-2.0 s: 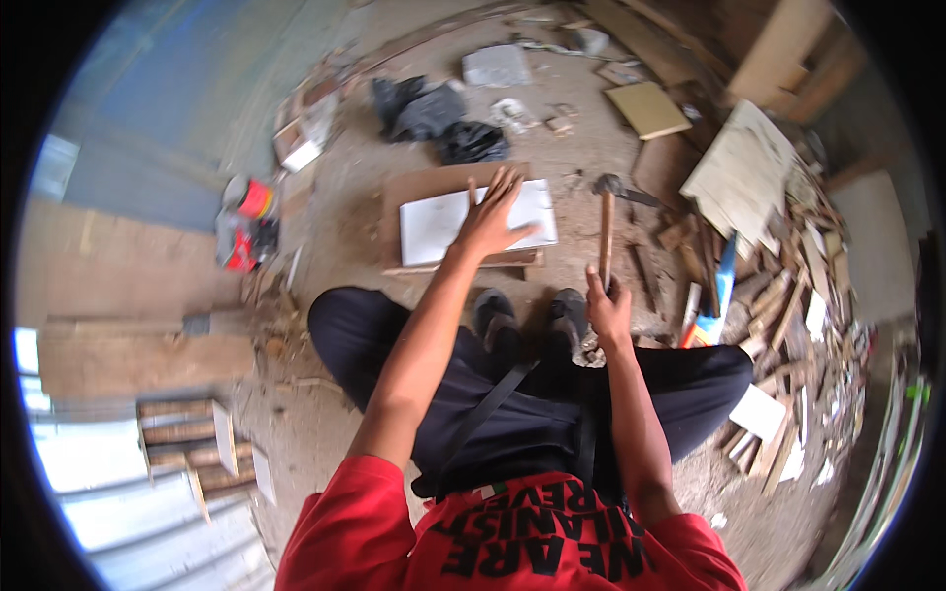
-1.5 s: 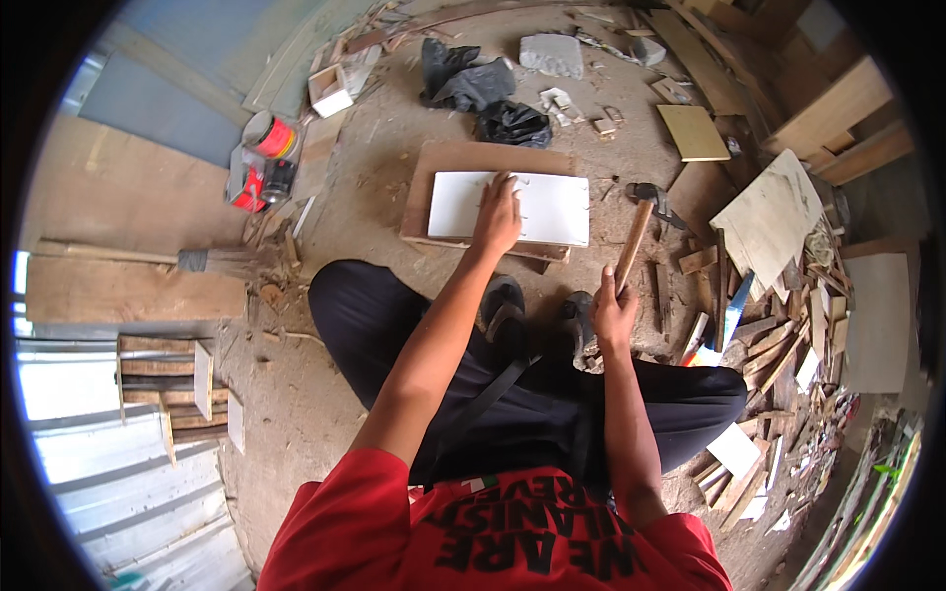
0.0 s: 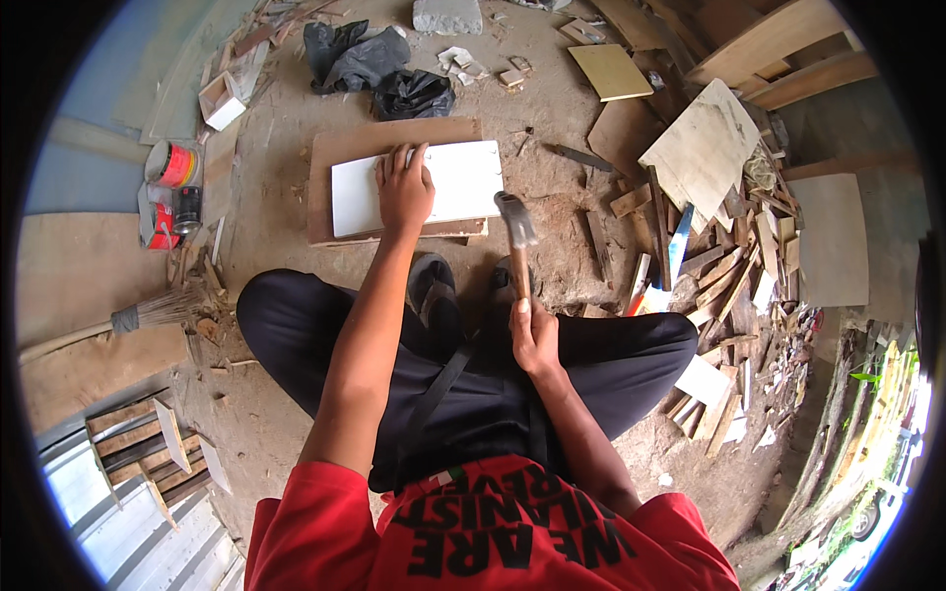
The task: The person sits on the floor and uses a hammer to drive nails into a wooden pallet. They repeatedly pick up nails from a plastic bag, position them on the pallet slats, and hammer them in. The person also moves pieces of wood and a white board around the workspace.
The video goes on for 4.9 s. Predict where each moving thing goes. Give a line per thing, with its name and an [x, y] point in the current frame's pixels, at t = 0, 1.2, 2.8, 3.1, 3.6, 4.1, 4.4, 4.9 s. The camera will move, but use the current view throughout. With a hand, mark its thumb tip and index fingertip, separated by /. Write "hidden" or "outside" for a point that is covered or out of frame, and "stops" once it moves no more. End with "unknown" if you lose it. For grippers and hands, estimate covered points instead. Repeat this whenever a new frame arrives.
claw hammer with wooden handle: [519, 263] [539, 249] [503, 255] [512, 250] [516, 235] [474, 248] [517, 241] [592, 253]
white board with nails: [417, 189] [416, 185] [413, 181] [417, 180] [423, 168] [417, 162] [459, 145] [591, 153]
left hand: [423, 166]/[423, 144] [414, 173]/[415, 142] [412, 191]/[413, 170] [424, 186]/[422, 166] [422, 174]/[411, 157] [409, 173]/[399, 154] [408, 155]/[374, 115] [477, 191]/[455, 124]
right hand: [518, 301]/[515, 314] [540, 279]/[526, 304] [543, 277]/[531, 313] [554, 277]/[536, 313] [547, 273]/[528, 304] [485, 289]/[472, 314] [535, 297]/[513, 326] [616, 322]/[590, 352]

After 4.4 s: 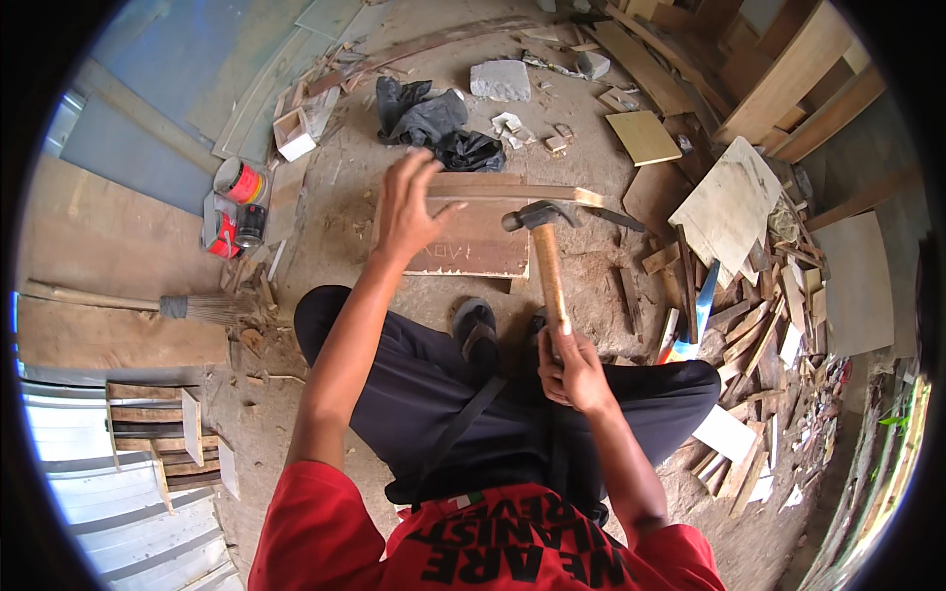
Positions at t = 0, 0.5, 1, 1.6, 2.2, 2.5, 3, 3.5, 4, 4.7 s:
claw hammer with wooden handle: [550, 273] [611, 279] [610, 306] [626, 231] [579, 280] [559, 292] [563, 299] [621, 283] [614, 286] [599, 285]
white board with nails: [506, 192] [610, 197] [572, 212] [564, 201] [479, 216] stops
left hand: [463, 198]/[438, 161] [519, 237]/[503, 177] [498, 225]/[501, 206] [493, 232]/[492, 204] [436, 258]/[437, 225] [533, 247]/[528, 238] [549, 256]/[546, 261] [515, 197]/[514, 206] [459, 146]/[449, 156] [486, 266]/[471, 197]
right hand: [564, 322]/[544, 350] [632, 336]/[610, 369] [636, 360]/[620, 384] [623, 287]/[598, 310] [578, 319]/[575, 336] [568, 328]/[575, 337] [566, 337]/[579, 344] [611, 310]/[600, 331] [609, 304]/[605, 331] [594, 307]/[584, 332]

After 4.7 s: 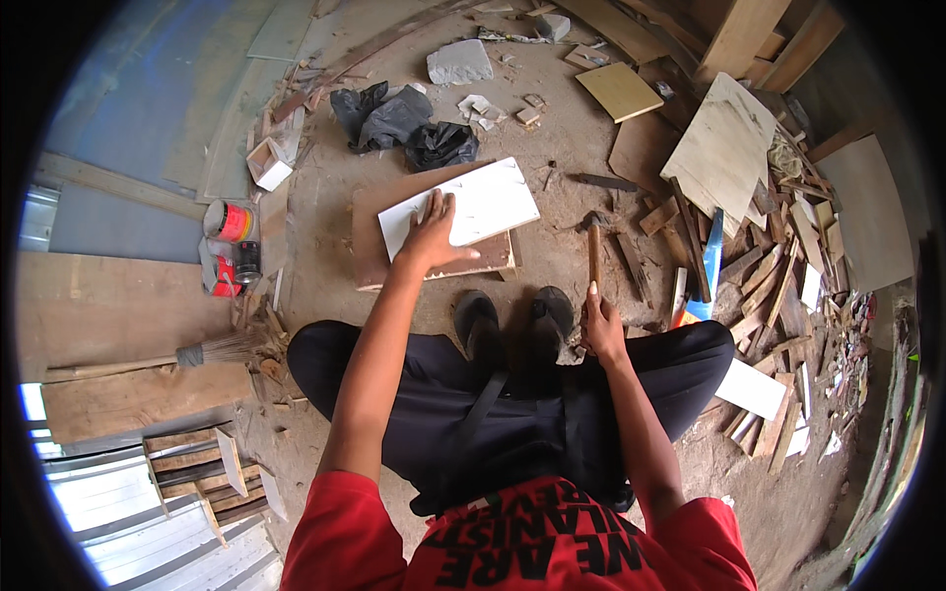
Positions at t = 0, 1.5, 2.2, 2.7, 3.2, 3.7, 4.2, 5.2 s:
claw hammer with wooden handle: [594, 260] [552, 242] [574, 229] [558, 231] [544, 250] [548, 248] [571, 256] [535, 278]
white board with nails: [458, 208] [452, 234] [452, 233] [453, 233] [453, 234] [455, 232] [454, 231] [446, 212]
left hand: [474, 260]/[446, 193] [463, 208]/[459, 197] [463, 209]/[458, 200] [465, 207]/[460, 200] [465, 207]/[459, 203] [465, 206]/[458, 201] [459, 231]/[423, 183] [386, 280]/[408, 243]
right hand: [591, 285]/[585, 312] [562, 272]/[556, 302] [570, 267]/[559, 297] [566, 266]/[557, 293] [557, 278]/[553, 305] [550, 282]/[547, 309] [572, 288]/[565, 317] [576, 301]/[563, 346]

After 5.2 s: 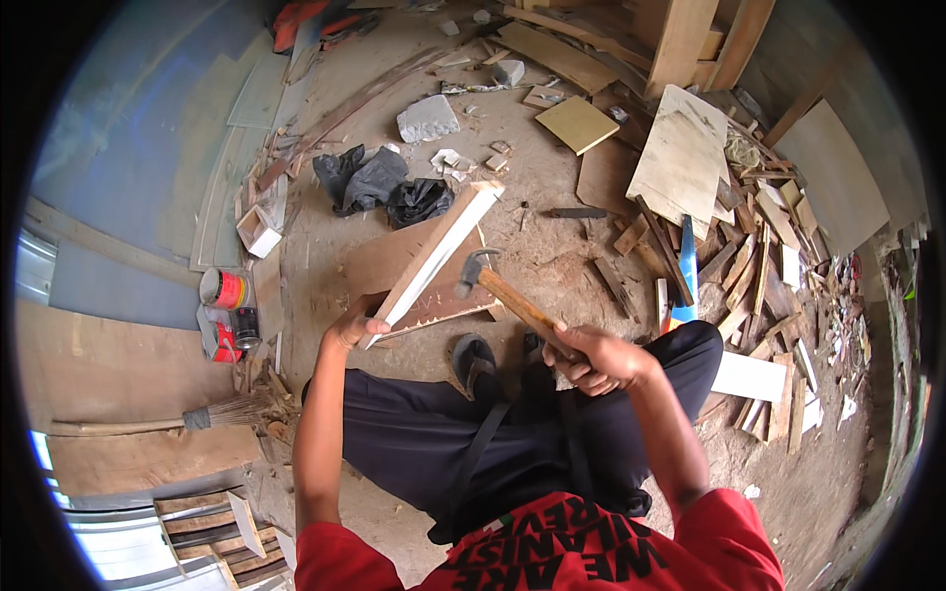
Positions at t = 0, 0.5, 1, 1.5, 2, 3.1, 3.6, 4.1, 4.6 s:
claw hammer with wooden handle: [520, 306] [548, 311] [551, 272] [550, 249] [574, 280] [559, 304] [562, 302] [566, 307] [556, 295]
white board with nails: [433, 260] [446, 280] [453, 235] [449, 215] [455, 263] stops
left hand: [386, 328]/[401, 293] [368, 362]/[397, 310] [405, 300]/[404, 283] [423, 282]/[413, 267] [408, 304]/[410, 267] [537, 260]/[533, 257] [537, 256]/[528, 263] [541, 264]/[532, 267] [528, 258]/[524, 256]
right hand: [560, 320]/[556, 364] [601, 318]/[601, 366] [597, 312]/[598, 348] [556, 297]/[564, 323] [572, 315]/[579, 335] [561, 337]/[575, 344] [569, 338]/[582, 344] [573, 342]/[585, 351] [569, 327]/[578, 343]

